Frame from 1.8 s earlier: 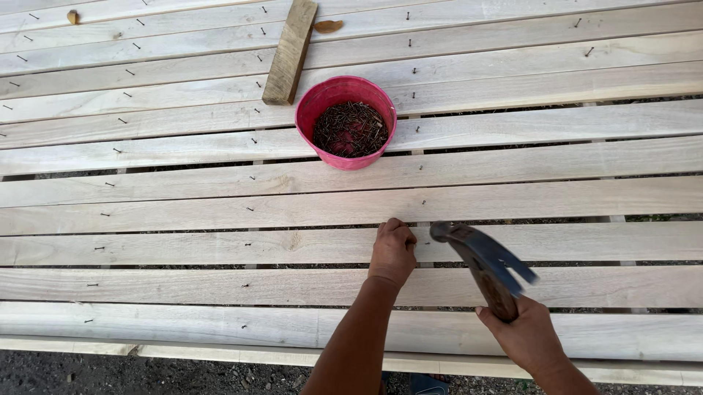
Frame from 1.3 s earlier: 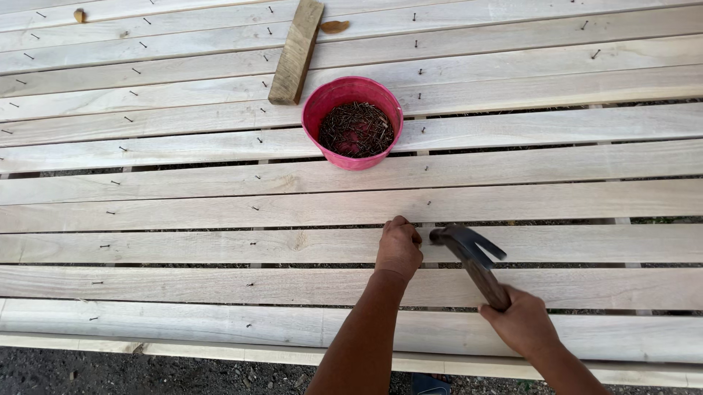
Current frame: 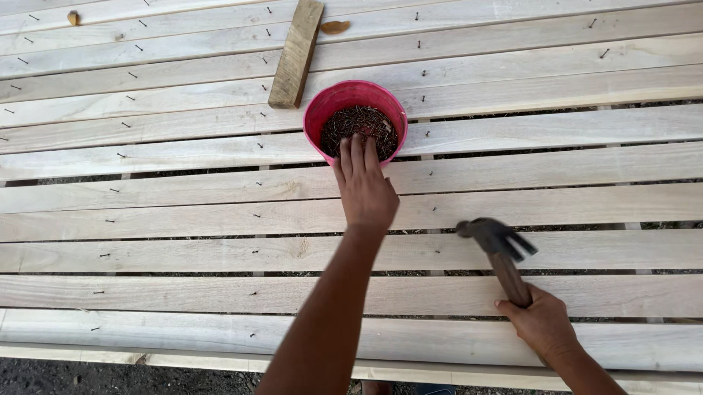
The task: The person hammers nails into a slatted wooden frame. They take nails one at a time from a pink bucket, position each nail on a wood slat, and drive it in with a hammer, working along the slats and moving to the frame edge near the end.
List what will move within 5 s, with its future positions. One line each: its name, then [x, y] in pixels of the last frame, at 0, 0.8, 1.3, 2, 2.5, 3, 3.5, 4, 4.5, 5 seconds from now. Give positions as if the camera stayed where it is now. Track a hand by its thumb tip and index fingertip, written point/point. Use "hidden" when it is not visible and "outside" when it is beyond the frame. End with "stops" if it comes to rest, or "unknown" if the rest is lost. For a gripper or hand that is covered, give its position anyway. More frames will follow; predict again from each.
claw hammer with wooden handle: [503, 263] [507, 259] [506, 256] [502, 259] [502, 274] [500, 282] [491, 291] [487, 295] [486, 303] [475, 303]
pink plastic bucket of nails: [355, 124] [359, 182] stops
small metal nail: hidden hidden hidden [374, 185] [421, 207] [430, 248] [426, 267] [430, 271] stops
left hand: [382, 176]/[370, 148] [384, 206]/[382, 193] [369, 182]/[376, 173] [372, 182]/[376, 176] [424, 212]/[419, 196] [430, 246]/[433, 237] [427, 267]/[429, 263] [427, 267]/[430, 265] [433, 271]/[435, 269] [428, 269]/[429, 264]
right hand: [497, 303]/[508, 300] [496, 296]/[507, 306] [494, 292]/[505, 302] [496, 297]/[508, 296] [490, 314]/[500, 321] [497, 330]/[506, 330] [491, 339]/[501, 338] [489, 344]/[501, 339] [479, 350]/[492, 348] [473, 350]/[484, 344]

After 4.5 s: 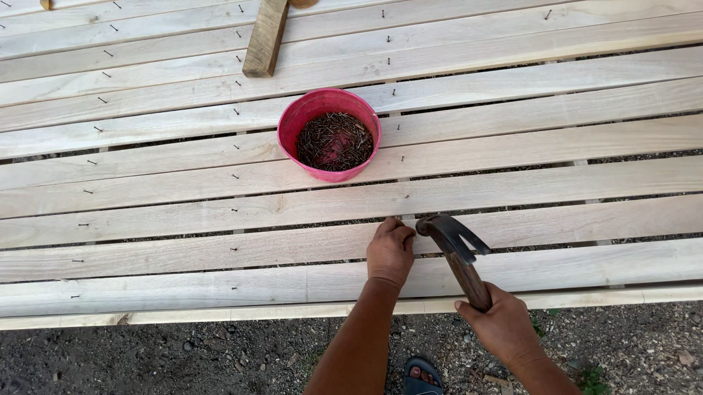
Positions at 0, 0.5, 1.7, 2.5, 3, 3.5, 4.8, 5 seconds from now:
claw hammer with wooden handle: [462, 263] [452, 264] [457, 266] [461, 263] [463, 260] [462, 257] [462, 265] [466, 280]
pink plastic bucket of nails: [328, 134] [328, 134] [328, 134] [335, 178] stops
small metal nail: hidden hidden hidden hidden hidden [352, 174] [408, 253] [416, 264]
left hand: [411, 237]/[413, 234] [406, 235]/[407, 231] [388, 209]/[389, 205] [360, 203]/[359, 185] [358, 178]/[359, 173] [346, 174]/[350, 163] [408, 250]/[413, 246] [415, 265]/[417, 261]
right hand: [458, 306]/[470, 305] [453, 307]/[463, 302] [460, 311]/[469, 311] [462, 303]/[474, 303] [464, 301]/[477, 302] [464, 298]/[477, 297] [461, 310]/[474, 310] [463, 324]/[473, 325]

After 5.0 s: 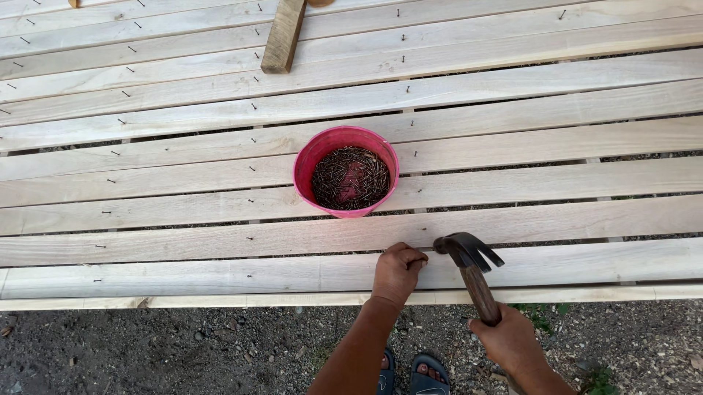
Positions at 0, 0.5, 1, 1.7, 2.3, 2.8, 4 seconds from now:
claw hammer with wooden handle: [475, 279] [474, 281] [477, 301] [474, 300] [472, 297] [483, 295] [497, 297]
left hand: [424, 262]/[426, 258] [425, 265]/[427, 261] [428, 268]/[429, 265] [421, 264]/[425, 257] [400, 265]/[407, 250] [400, 266]/[407, 252] [400, 267]/[406, 256]
right hand: [470, 322]/[481, 323] [470, 323]/[481, 324] [470, 341]/[483, 330] [474, 342]/[483, 329] [476, 340]/[482, 329] [477, 334]/[487, 333] [489, 332]/[497, 320]

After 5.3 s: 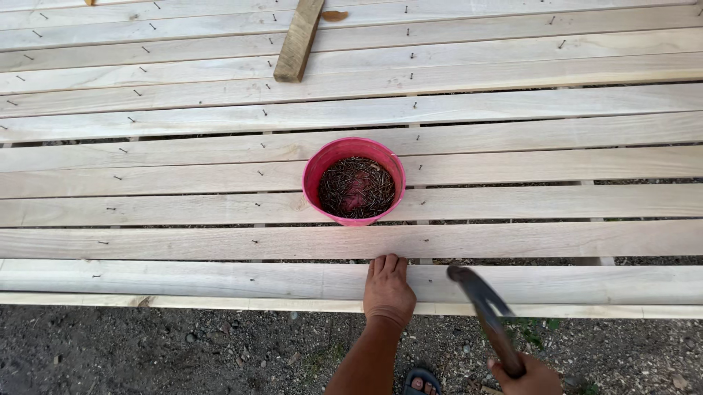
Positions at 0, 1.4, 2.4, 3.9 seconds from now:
claw hammer with wooden handle: [489, 317] [482, 312] [502, 316] [370, 303]
left hand: [400, 279]/[401, 258] [404, 276]/[408, 261] [404, 274]/[407, 258] [278, 274]/[285, 262]
right hand: [483, 355]/[495, 356] [472, 351]/[481, 349] [478, 338]/[491, 328] [370, 341]/[382, 345]

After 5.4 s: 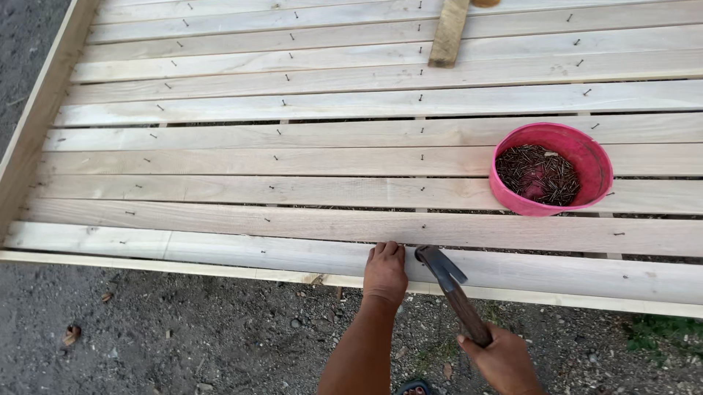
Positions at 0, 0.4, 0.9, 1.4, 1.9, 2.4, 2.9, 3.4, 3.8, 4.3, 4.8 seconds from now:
claw hammer with wooden handle: [457, 297] [461, 299] [470, 300] [555, 291] [607, 237] [601, 214] [594, 211] outside [696, 219] [696, 214] [702, 241]
pink plastic bucket of nails: [549, 169] [549, 169] [549, 169] [522, 174] [520, 179] [535, 181] [573, 170] outside [692, 123] outside outside
left hand: [398, 261]/[401, 249] [395, 263]/[402, 248] [425, 224]/[433, 205] [496, 203]/[487, 176] [498, 199]/[500, 190] [448, 177]/[444, 160] [491, 163]/[486, 155] [584, 156]/[578, 124] [591, 173]/[592, 162] [600, 177]/[601, 168] [621, 183]/[622, 178]
right hand: [460, 340]/[471, 346] [462, 342]/[470, 339] [483, 341]/[491, 342] [577, 334]/[588, 338] [608, 287]/[626, 302] [585, 259]/[604, 275] [583, 255]/[604, 271] [683, 255]/outside [695, 262]/outside [687, 257]/outside [696, 285]/outside

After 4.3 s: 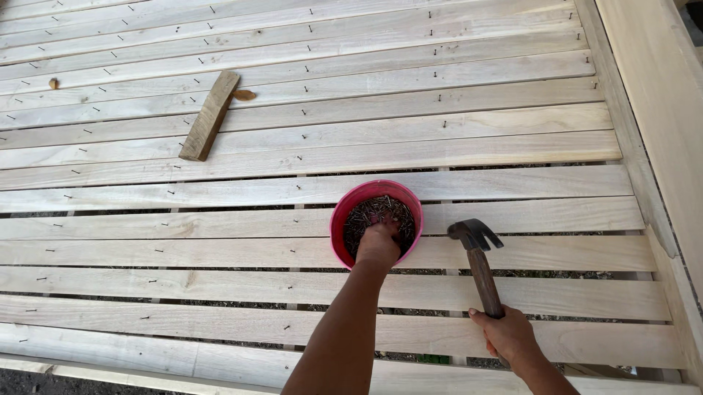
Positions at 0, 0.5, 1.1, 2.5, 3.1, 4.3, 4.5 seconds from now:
claw hammer with wooden handle: [481, 268] [486, 293] [488, 300] [499, 296] [491, 290] [504, 365] [505, 364]
small metal nail: hidden hidden hidden hidden [392, 238] [449, 340] [450, 341]
left hand: [392, 237]/[401, 225] [404, 243]/[413, 236] [397, 247]/[392, 233] [401, 245]/[403, 229] [396, 235]/[388, 214] [454, 340]/[456, 334] [453, 341]/[456, 336]
right hand: [469, 310]/[482, 328] [473, 337]/[486, 358] [473, 342]/[485, 360] [483, 339]/[493, 360] [477, 337]/[488, 357] outside outside

